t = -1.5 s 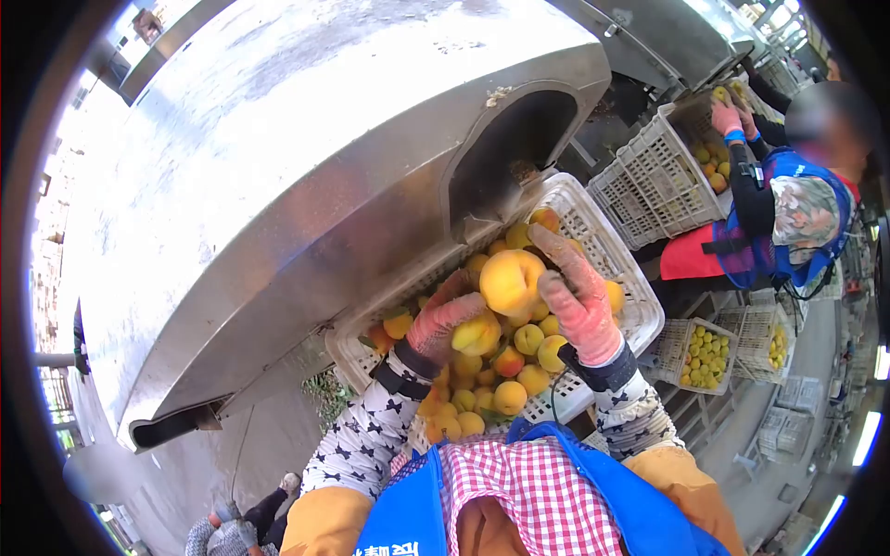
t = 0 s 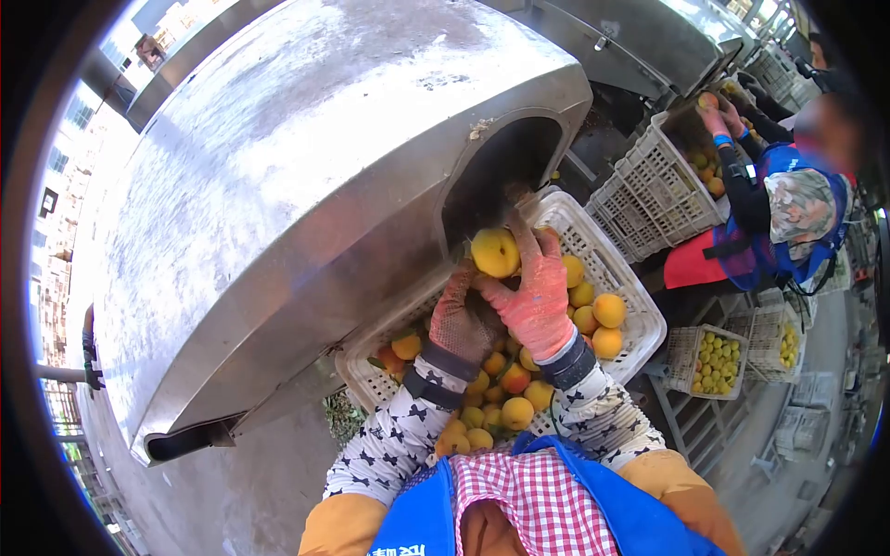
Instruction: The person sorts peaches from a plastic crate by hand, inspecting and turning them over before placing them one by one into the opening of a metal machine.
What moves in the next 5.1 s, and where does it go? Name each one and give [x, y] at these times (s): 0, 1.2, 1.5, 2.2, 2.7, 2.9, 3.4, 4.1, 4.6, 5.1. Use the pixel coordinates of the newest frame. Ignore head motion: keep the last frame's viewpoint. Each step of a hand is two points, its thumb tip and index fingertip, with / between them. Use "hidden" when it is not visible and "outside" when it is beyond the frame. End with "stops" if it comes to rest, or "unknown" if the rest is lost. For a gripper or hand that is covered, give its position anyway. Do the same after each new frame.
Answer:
creased yellow peach: hidden [532, 290] [501, 247] hidden hidden hidden hidden hidden hidden hidden
orange blushed peach: hidden [464, 335] [454, 287] [474, 292] [467, 196] [474, 169] hidden hidden hidden hidden
pale yellow peach: hidden hidden hidden hidden hidden hidden hidden [559, 262] [562, 311] [531, 342]
yellow peach with leaf: hidden hidden hidden hidden hidden hidden hidden hidden [517, 339] [479, 373]
yellow peach with red blush: hidden hidden hidden hidden hidden hidden hidden hidden [478, 324] [428, 359]
left hand: [461, 263]/[489, 249] [471, 350]/[456, 319] [418, 286]/[463, 262] [453, 292]/[474, 267] [510, 331]/[500, 316] [527, 338]/[523, 300] [512, 354]/[525, 324] [474, 370]/[495, 347] [456, 323]/[502, 308] [383, 358]/[456, 334]
right hand: [481, 283]/[516, 210] [531, 318]/[534, 260] [490, 285]/[512, 209] [483, 324]/[483, 252] [465, 208]/[486, 158] [540, 222]/[548, 175] [553, 295]/[559, 262] [552, 282]/[575, 247] [572, 333]/[568, 277] [535, 378]/[529, 300]

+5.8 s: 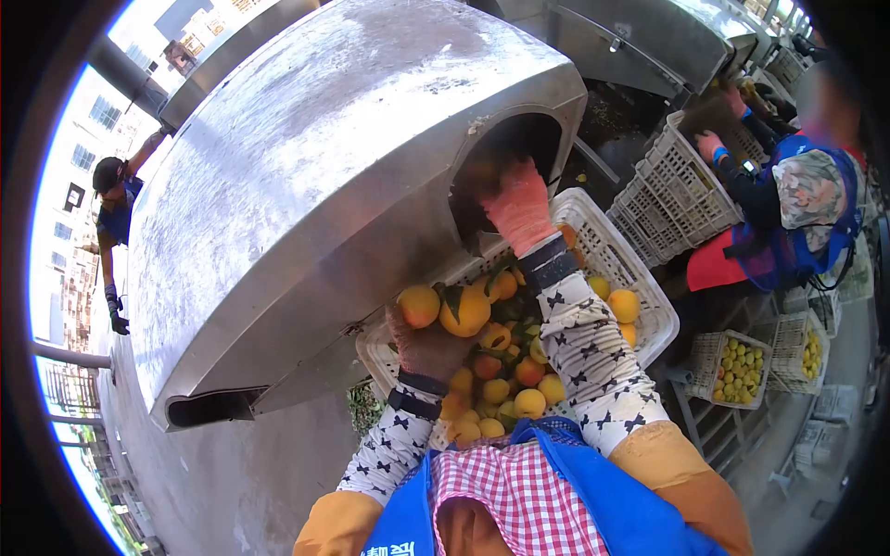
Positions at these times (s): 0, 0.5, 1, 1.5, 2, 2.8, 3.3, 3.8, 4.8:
yellow peach with leaf: [464, 310] [494, 294] [509, 287] hidden hidden hidden hidden hidden hidden
yellow peach with red blush: [417, 306] [421, 310] [448, 290] [444, 290] [499, 201] hidden hidden hidden hidden
pale yellow peach with leaf: hidden hidden hidden hidden hidden hidden [578, 271] [509, 232] hidden
orange blushed peach: hidden hidden hidden hidden hidden hidden hidden [452, 274] [490, 275]
yellow peach: hidden hidden hidden hidden hidden hidden [529, 327] [460, 327] [479, 320]
left hand: [383, 308]/[436, 283] [383, 307]/[441, 277] [417, 281]/[463, 263] [414, 290]/[432, 268] [460, 296]/[460, 271] [513, 303]/[508, 287] [534, 340]/[523, 316] [422, 288]/[466, 272] [498, 305]/[467, 252]
right hand: [480, 200]/[497, 155] [495, 307]/[503, 253] [511, 314]/[505, 244] [475, 200]/[499, 143] [489, 222]/[510, 177] [531, 265]/[541, 234] [605, 285]/[576, 253] [509, 263]/[524, 197] [490, 294]/[498, 244]

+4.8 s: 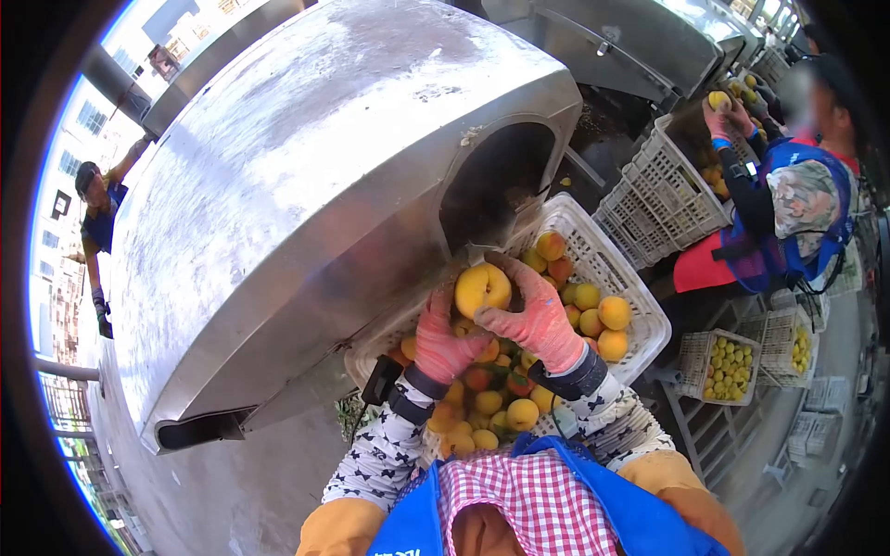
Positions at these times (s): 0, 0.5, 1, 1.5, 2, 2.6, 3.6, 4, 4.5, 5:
orange blushed peach: [483, 291] [469, 267] [486, 220] hidden hidden hidden hidden hidden hidden hidden
yellow peach: [473, 336] [476, 329] [474, 322] [460, 306] [488, 228] hidden hidden hidden hidden hidden
yellow peach: hidden hidden hidden hidden hidden [545, 246] [530, 291] [513, 292] hidden hidden
orange peach: hidden hidden hidden hidden hidden hidden [482, 319] [460, 301] [454, 311] [491, 211]
yellow-green peach: hidden hidden hidden hidden hidden hidden [479, 360] [469, 353] [459, 363] [464, 345]
left hand: [492, 321]/[458, 267] [450, 280]/[475, 268] [451, 275]/[474, 280] [442, 291]/[452, 276] [469, 285]/[478, 267] [497, 357]/[488, 326] [463, 313]/[490, 317] [426, 303]/[470, 295] [435, 314]/[453, 300] [431, 291]/[466, 297]
right hand: [484, 312]/[491, 258] [480, 300]/[476, 238] [482, 242]/[504, 189] [471, 284]/[497, 223] [474, 254]/[495, 204] [547, 264]/[556, 235] [549, 280]/[523, 270] [503, 317]/[521, 248] [471, 246]/[496, 173] [477, 244]/[504, 183]

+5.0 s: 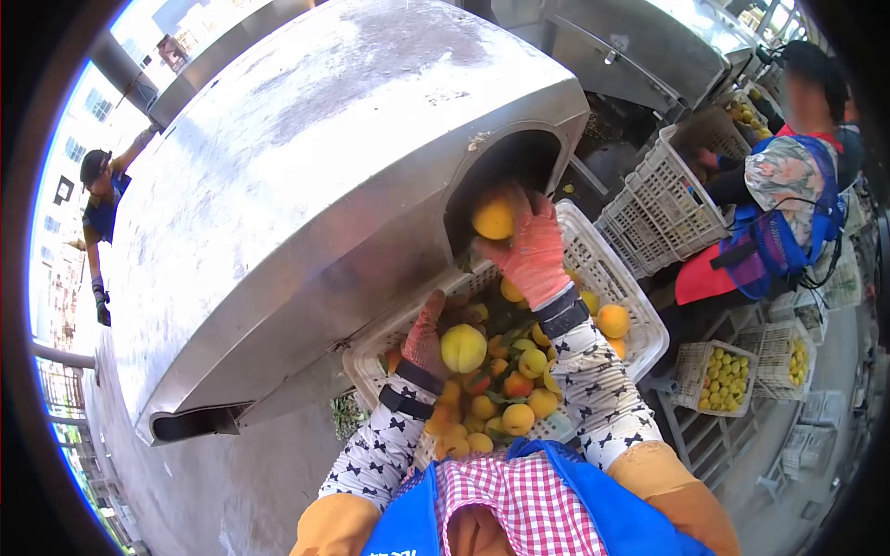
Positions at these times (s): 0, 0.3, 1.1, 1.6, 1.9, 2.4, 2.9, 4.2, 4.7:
yellow-green peach: [463, 347] [450, 351] [498, 224] hidden hidden hidden hidden hidden hidden
yellow peach: hidden hidden hidden [493, 288] [510, 285] [522, 297] [521, 333] hidden hidden
orange blushed peach: hidden hidden hidden hidden hidden hidden [480, 320] [491, 224] hidden
orange peach with red spot: hidden hidden hidden hidden hidden hidden [483, 372] [469, 332] [467, 314]
left hand: [432, 292]/[467, 300] [423, 315]/[444, 314] [441, 303]/[468, 303] [441, 370]/[440, 348] [438, 376]/[439, 350] [434, 382]/[436, 353] [455, 329]/[486, 315] [445, 295]/[476, 288] [456, 298]/[476, 284]
right hand: [480, 248]/[508, 188] [473, 232]/[506, 186] [484, 253]/[516, 201] [511, 214]/[522, 195] [508, 302]/[515, 269] [545, 290]/[519, 281] [517, 329]/[524, 308] [481, 245]/[508, 184] [481, 343]/[477, 272]

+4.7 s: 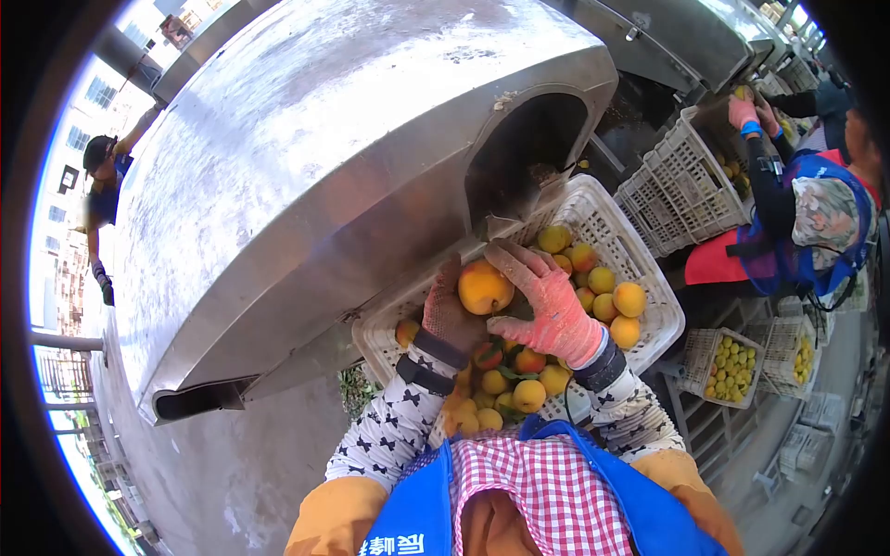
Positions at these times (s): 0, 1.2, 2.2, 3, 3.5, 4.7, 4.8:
yellow-green peach: hidden [543, 340] [510, 190] hidden hidden hidden hidden
yellow peach with red blush: hidden hidden [468, 272] [510, 214] hidden hidden hidden
orange blushed peach: hidden hidden [477, 331] [493, 319] [484, 296] hidden hidden
left hand: [474, 269]/[495, 255] [463, 380]/[449, 354] [468, 283]/[469, 253] [467, 260]/[484, 240] [443, 261]/[462, 257] [516, 320]/[512, 279] [515, 325]/[508, 283]
right hand: [499, 318]/[498, 242] [546, 352]/[539, 320] [500, 208]/[535, 158] [493, 250]/[537, 184] [490, 312]/[497, 232] [535, 205]/[541, 183] [530, 258]/[535, 241]

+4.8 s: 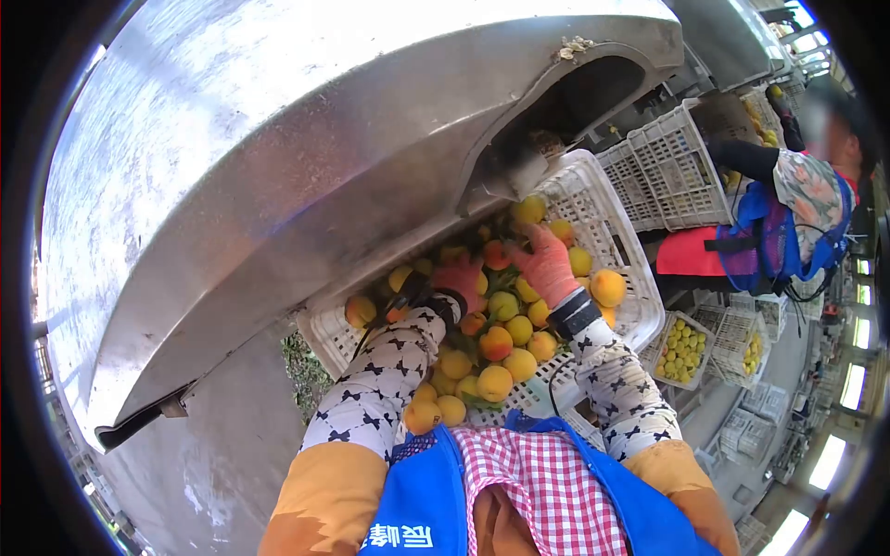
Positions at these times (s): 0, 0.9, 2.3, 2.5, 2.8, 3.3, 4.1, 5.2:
red peach with leaves: [496, 254] [548, 196] hidden hidden hidden hidden hidden hidden
yellow peach: hidden [486, 280] [513, 112] hidden hidden hidden hidden hidden
orange-yellow peach: [519, 366] [519, 366] [519, 366] [519, 366] [520, 324] [518, 158] hidden hidden
orange-yellow peach: hidden hidden hidden hidden [609, 287] [609, 287] [580, 292] [520, 162]
yellow peach: hidden hidden hidden hidden hidden hidden [460, 297] [429, 280]
left hand: [480, 304]/[475, 255] [463, 234]/[497, 228] [413, 330]/[421, 280] [420, 329]/[424, 282] [423, 306]/[412, 266] [427, 308]/[414, 275] [447, 305]/[464, 295] [385, 269]/[441, 258]
right hand: [512, 236]/[519, 216] [527, 239]/[568, 169] [487, 132]/[545, 81] [518, 249]/[528, 225] [484, 358]/[490, 331] [490, 183]/[539, 118] [587, 301]/[577, 283] [494, 184]/[547, 130]

